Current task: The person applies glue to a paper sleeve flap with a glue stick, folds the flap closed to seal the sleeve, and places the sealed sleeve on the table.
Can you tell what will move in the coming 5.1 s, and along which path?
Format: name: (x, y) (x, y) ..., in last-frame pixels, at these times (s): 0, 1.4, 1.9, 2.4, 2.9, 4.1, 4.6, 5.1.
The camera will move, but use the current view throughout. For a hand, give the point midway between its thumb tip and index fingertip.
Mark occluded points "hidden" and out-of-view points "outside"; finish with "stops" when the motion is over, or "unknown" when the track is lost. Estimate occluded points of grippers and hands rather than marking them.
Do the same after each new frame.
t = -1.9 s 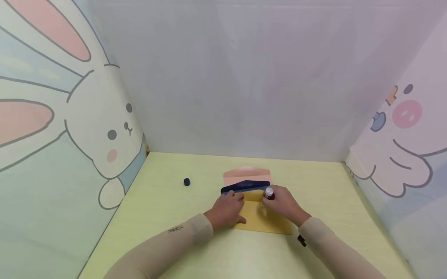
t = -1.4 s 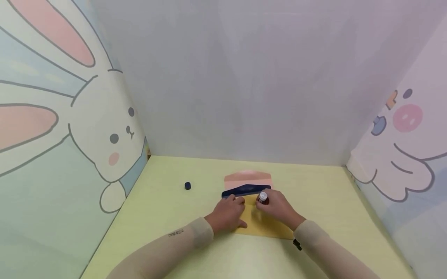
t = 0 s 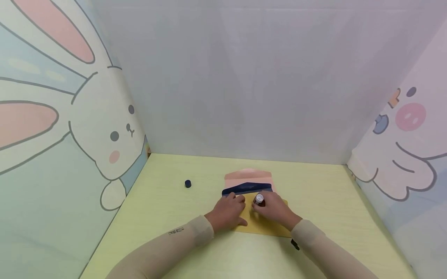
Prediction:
glue stick: (259, 200) (267, 201) (269, 201) (269, 201) (271, 200) (253, 200) stops
right hand: (254, 208) (262, 210) (264, 210) (265, 210) (267, 208) (248, 208) stops

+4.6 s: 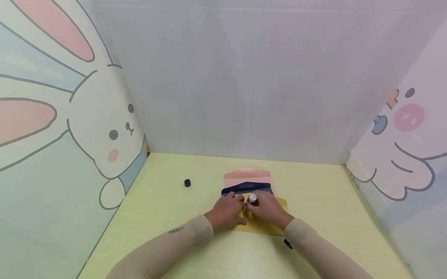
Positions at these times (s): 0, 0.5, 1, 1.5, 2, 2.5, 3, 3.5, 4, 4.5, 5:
glue stick: (253, 200) (254, 200) (256, 200) (258, 200) (261, 200) (264, 200) (265, 201) (265, 200) (262, 196) (251, 198) (251, 199)
right hand: (248, 208) (250, 209) (251, 209) (254, 209) (256, 209) (259, 209) (261, 209) (261, 208) (256, 205) (246, 207) (247, 208)

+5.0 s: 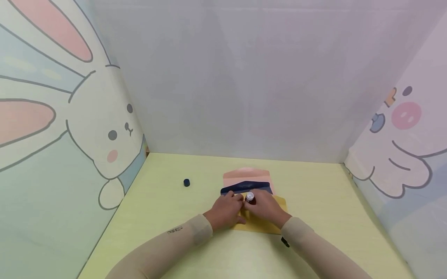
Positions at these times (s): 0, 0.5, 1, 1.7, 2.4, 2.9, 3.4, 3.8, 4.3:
glue stick: (250, 198) (251, 199) (256, 199) (262, 199) (264, 199) (267, 197) (273, 194) (278, 196) (283, 197)
right hand: (246, 207) (248, 208) (251, 208) (257, 207) (260, 207) (261, 206) (265, 199) (275, 199) (282, 200)

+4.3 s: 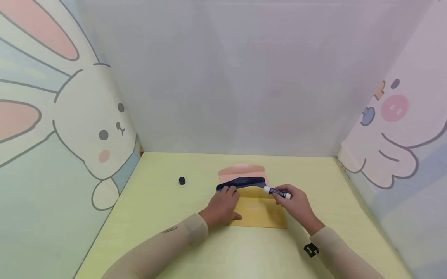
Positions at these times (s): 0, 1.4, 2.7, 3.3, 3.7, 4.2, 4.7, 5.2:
left hand: (241, 210) (253, 210) (249, 210) (245, 209) (250, 206) (253, 211) (250, 211) (245, 208)

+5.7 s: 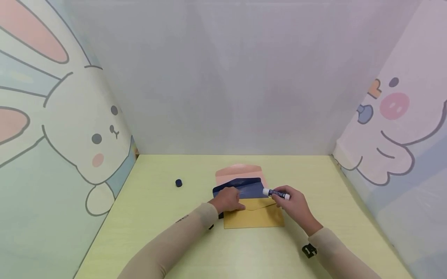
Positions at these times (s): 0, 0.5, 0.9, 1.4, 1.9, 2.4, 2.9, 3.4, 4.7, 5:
left hand: (242, 210) (252, 210) (253, 211) (250, 211) (247, 210) (241, 208) (248, 207) (253, 211) (246, 210) (241, 208)

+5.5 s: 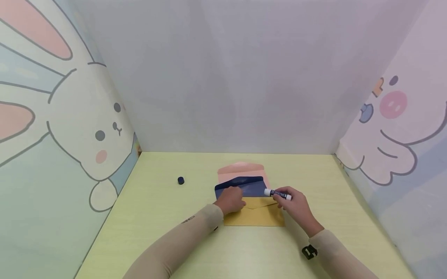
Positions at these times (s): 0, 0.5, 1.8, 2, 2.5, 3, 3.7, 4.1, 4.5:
left hand: (243, 207) (242, 206) (254, 211) (253, 211) (251, 210) (248, 209) (243, 208) stops

